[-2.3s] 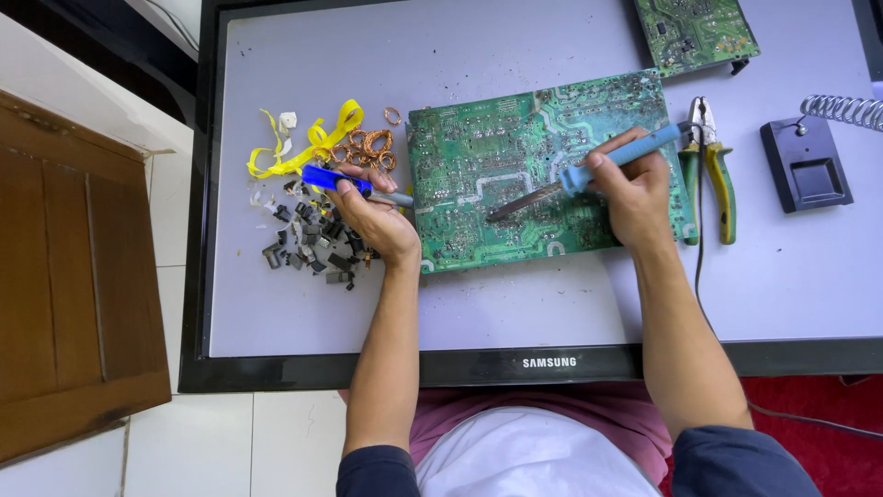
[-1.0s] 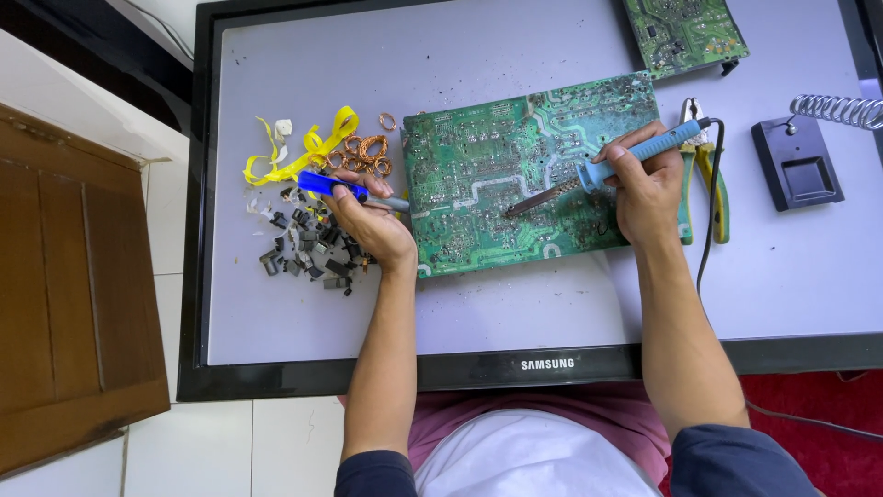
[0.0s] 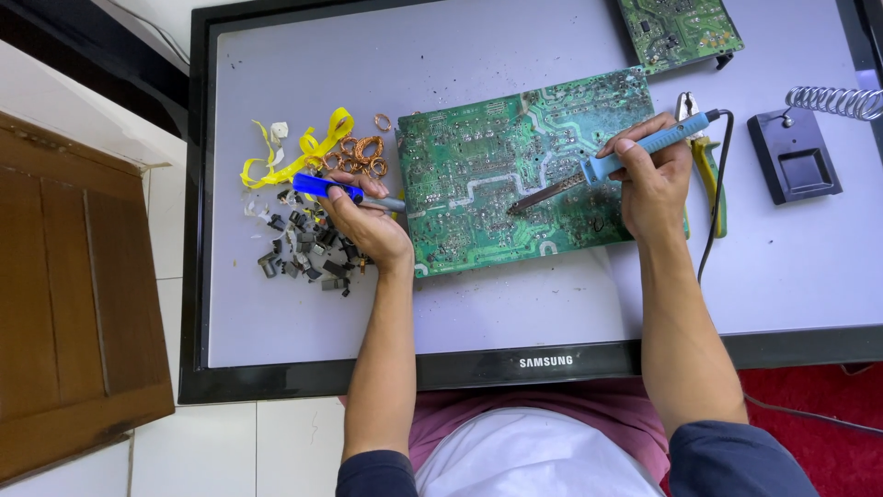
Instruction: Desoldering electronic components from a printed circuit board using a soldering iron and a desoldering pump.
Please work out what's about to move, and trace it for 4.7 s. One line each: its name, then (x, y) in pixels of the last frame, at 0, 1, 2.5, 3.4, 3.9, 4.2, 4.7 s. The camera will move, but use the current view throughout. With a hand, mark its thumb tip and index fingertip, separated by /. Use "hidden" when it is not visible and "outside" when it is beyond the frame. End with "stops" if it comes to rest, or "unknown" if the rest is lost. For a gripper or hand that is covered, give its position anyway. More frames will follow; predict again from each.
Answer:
right hand: (621, 136)/(630, 140) (637, 129)/(647, 133) (631, 128)/(639, 132) (626, 130)/(635, 135) (625, 130)/(636, 135) (627, 131)/(636, 136) (607, 140)/(626, 148)

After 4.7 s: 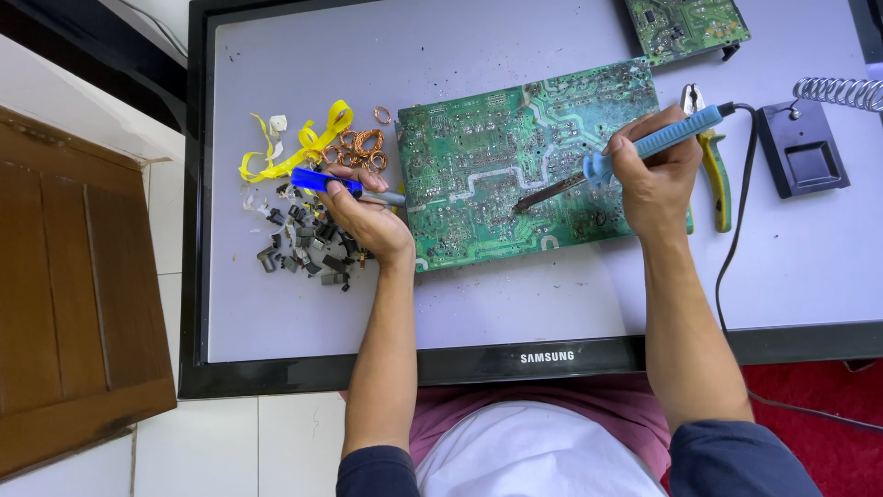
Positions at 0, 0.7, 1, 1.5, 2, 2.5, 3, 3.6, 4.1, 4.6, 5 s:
light blue soldering iron: (614, 160) (584, 150) (609, 146) (625, 147) (616, 155) (618, 156) (620, 154) (618, 167) (619, 155) (640, 151) (619, 157)
blue and gray desoldering pump: (348, 188) (347, 187) (350, 188) (348, 189) (348, 187) (348, 188) (348, 187) (337, 195) (452, 159) (484, 162) (471, 168)
left hand: (331, 185)/(347, 175) (331, 186)/(347, 175) (330, 184)/(346, 174) (329, 186)/(347, 176) (329, 185)/(347, 176) (329, 185)/(348, 175) (330, 186)/(348, 176) (311, 195)/(330, 177) (469, 151)/(465, 137) (511, 161)/(508, 150) (498, 163)/(496, 156)
right hand: (611, 132)/(629, 139) (573, 134)/(595, 146) (621, 114)/(632, 129) (644, 112)/(652, 129) (632, 120)/(638, 136) (632, 121)/(638, 137) (629, 122)/(637, 134) (613, 147)/(627, 150) (628, 124)/(640, 136) (656, 116)/(665, 130) (631, 123)/(640, 137)

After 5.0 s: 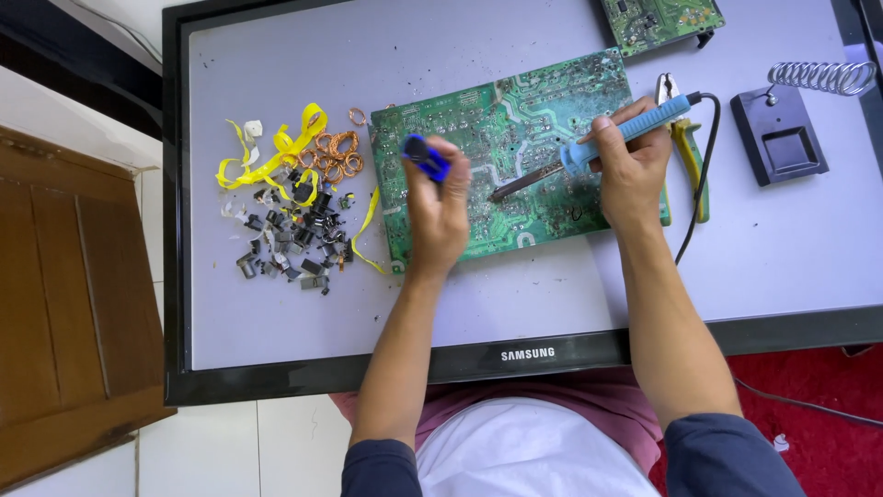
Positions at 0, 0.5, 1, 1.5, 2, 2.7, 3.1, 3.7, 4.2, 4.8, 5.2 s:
light blue soldering iron: (590, 150) (593, 150) (593, 150) (585, 146) (567, 122) (607, 139) (603, 143) (589, 146) (595, 148) (588, 151) (588, 151)
blue and gray desoldering pump: (436, 167) (377, 169) (378, 170) stops
left hand: (463, 161)/(461, 154) (389, 154)/(383, 146) (390, 157)/(385, 153) (392, 157)/(389, 153) (400, 160)/(396, 152) stops
right hand: (600, 115)/(610, 129) (604, 115)/(614, 128) (605, 112)/(617, 128) (588, 112)/(605, 127) (564, 91)/(583, 105) (620, 100)/(634, 130) (617, 110)/(622, 130) (605, 115)/(612, 131) stops

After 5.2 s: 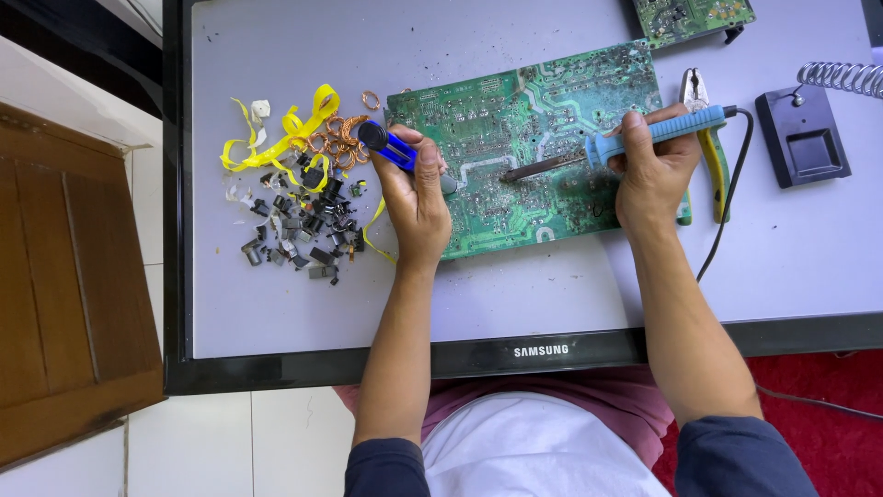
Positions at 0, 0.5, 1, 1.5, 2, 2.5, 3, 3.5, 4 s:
light blue soldering iron: (613, 145) (594, 144) (571, 93) (616, 140) (611, 145) (609, 151) (614, 152) (586, 165) (572, 146)
right hand: (636, 111)/(640, 128) (601, 111)/(610, 126) (561, 62)/(588, 79) (636, 104)/(638, 130) (627, 113)/(628, 137) (627, 122)/(628, 142) (637, 120)/(638, 139) (561, 145)/(581, 156) (558, 137)/(584, 154)

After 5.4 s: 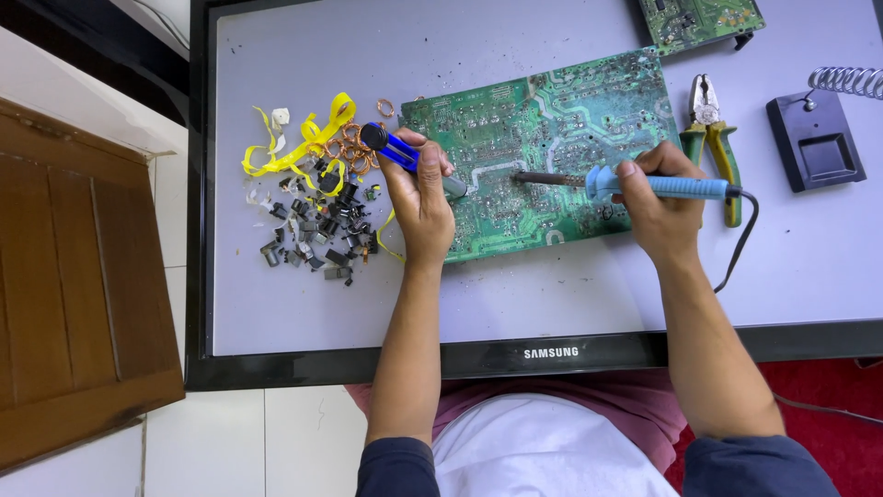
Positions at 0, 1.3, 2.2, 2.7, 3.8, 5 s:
light blue soldering iron: (617, 182) (567, 251) (613, 155) (612, 141) (614, 144) (581, 105)
blue and gray desoldering pump: (413, 162) (414, 161) (415, 161) (415, 160) (417, 161) (420, 184)
left hand: (426, 150)/(424, 142) (429, 151)/(427, 145) (433, 151)/(428, 146) (431, 152)/(427, 148) (435, 151)/(430, 148) (370, 204)/(432, 201)
right hand: (625, 160)/(634, 184) (565, 250)/(573, 265) (619, 126)/(640, 148) (616, 109)/(637, 133) (619, 113)/(639, 136) (571, 88)/(590, 103)

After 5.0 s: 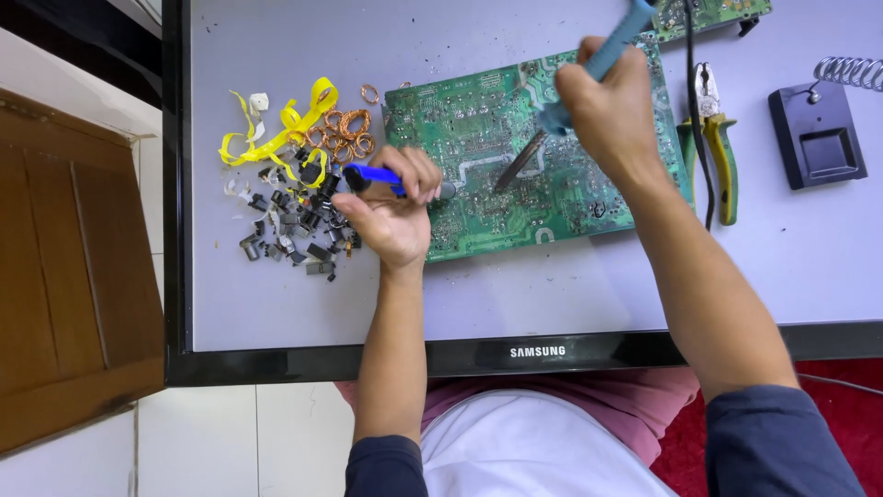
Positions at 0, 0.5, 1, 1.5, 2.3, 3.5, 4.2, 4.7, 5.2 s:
light blue soldering iron: (571, 97) (630, 146) (611, 153) (586, 160) (574, 143) (586, 128) (625, 138) (620, 141) (621, 151)
blue and gray desoldering pump: (397, 182) (417, 194) (404, 188) (399, 191) (417, 191) (444, 154) (392, 156) stops
left hand: (342, 205)/(411, 200) (396, 196)/(440, 214) (360, 192)/(427, 212) (352, 190)/(421, 212) (400, 189)/(441, 211) (450, 161)/(476, 160) (377, 150)/(406, 145) (384, 153)/(413, 149) (385, 155)/(414, 151)
right hand: (561, 79)/(581, 95) (631, 112)/(657, 138) (615, 121)/(630, 143) (572, 138)/(599, 161) (568, 114)/(590, 140) (579, 97)/(606, 125) (608, 115)/(631, 140) (617, 110)/(633, 135) (618, 119)/(634, 146)

